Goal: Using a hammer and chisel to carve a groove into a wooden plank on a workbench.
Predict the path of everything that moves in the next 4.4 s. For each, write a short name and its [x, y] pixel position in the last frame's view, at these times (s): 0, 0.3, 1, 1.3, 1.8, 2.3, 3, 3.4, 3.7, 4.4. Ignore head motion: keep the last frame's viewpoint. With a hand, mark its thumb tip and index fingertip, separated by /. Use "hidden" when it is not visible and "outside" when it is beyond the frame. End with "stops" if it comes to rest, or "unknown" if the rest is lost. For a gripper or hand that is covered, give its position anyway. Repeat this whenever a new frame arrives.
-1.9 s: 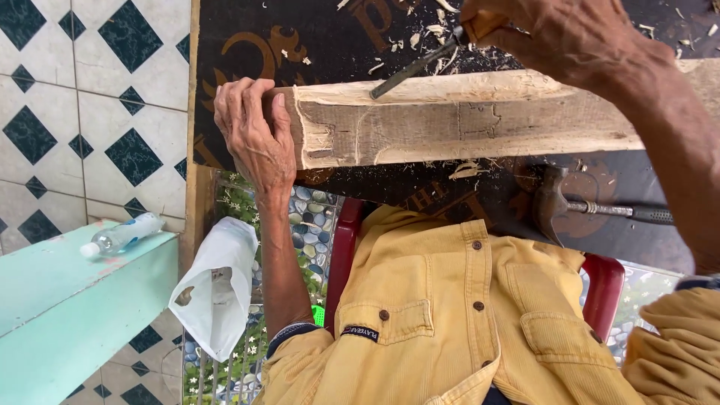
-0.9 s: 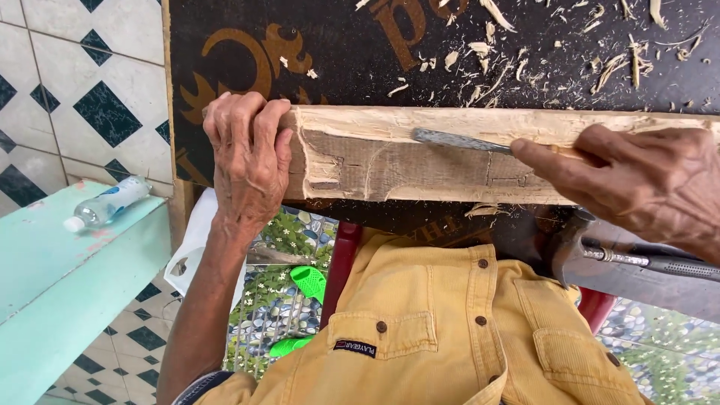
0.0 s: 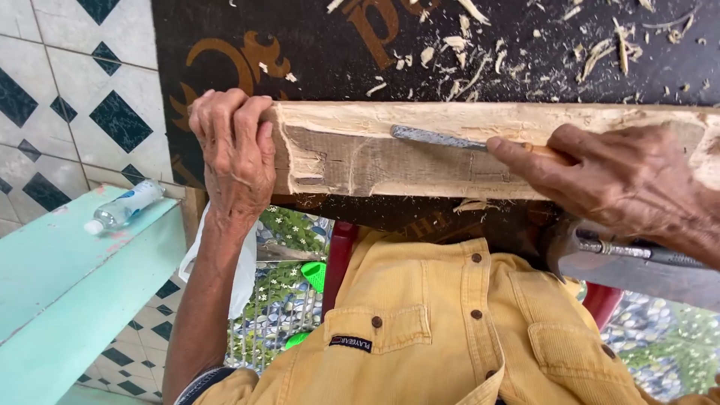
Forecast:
chisel with orange wooden handle: [491, 146] [471, 143] [486, 141] [476, 140] [460, 136] [482, 148] [480, 145] [465, 141] [492, 95] [475, 53]
long carved wooden plank: [540, 151] [538, 152] [538, 147] [536, 150] [533, 152] [534, 154] [534, 156] [534, 160] [530, 160] [523, 159]
left hand: [264, 122]/[265, 99] [265, 120]/[264, 98] [262, 119]/[263, 93] [267, 114]/[268, 89] [264, 112]/[268, 87] [266, 114]/[270, 88] [267, 108]/[273, 85] [269, 104]/[276, 82] [271, 96]/[275, 79] [279, 89]/[279, 74]
right hand: [550, 158]/[502, 144] [546, 137]/[482, 141] [546, 146]/[498, 133] [541, 147]/[489, 140] [508, 136]/[468, 132] [528, 165]/[498, 142] [529, 160]/[490, 141] [499, 153]/[474, 134] [505, 104]/[506, 84] [377, 89]/[373, 103]

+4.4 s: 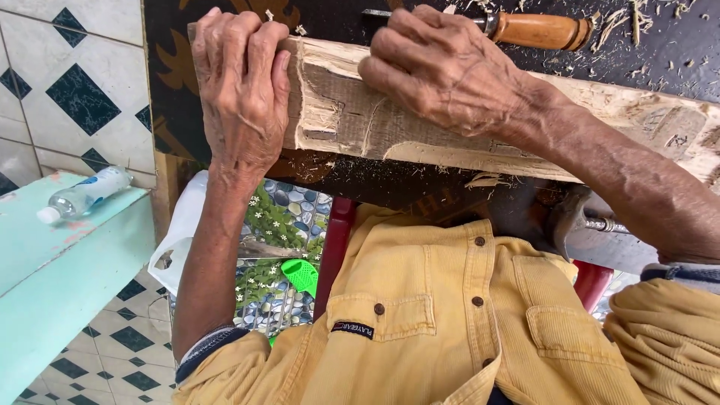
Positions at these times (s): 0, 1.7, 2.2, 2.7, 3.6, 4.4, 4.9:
long carved wooden plank: [534, 126] [571, 136] [555, 148] [548, 144] [554, 152] [552, 154] [549, 155]
left hand: [283, 45]/[282, 30] [277, 79]/[268, 43] [262, 108]/[253, 68] [254, 115]/[247, 74] [256, 128]/[251, 82] stops

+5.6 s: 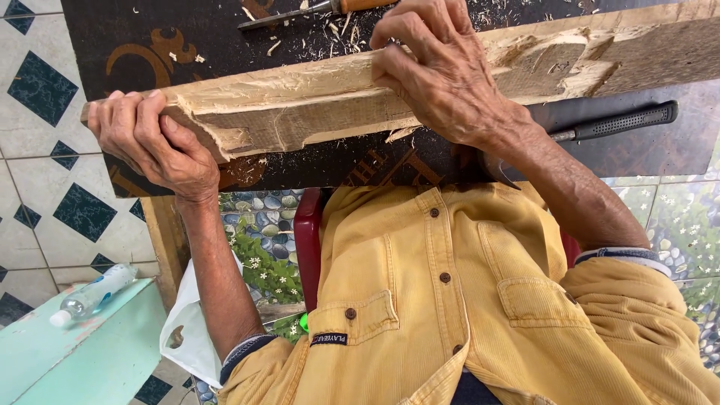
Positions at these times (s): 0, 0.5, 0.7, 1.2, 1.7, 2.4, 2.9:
long carved wooden plank: [422, 83] [419, 82] [420, 83] [421, 83] [419, 83] [420, 81] [436, 78]
right hand: [369, 72]/[380, 67] [414, 26]/[412, 34] [403, 56]/[411, 54] [413, 44]/[422, 39] [409, 60]/[403, 68] [419, 45]/[403, 57] [535, 129]/[541, 115]

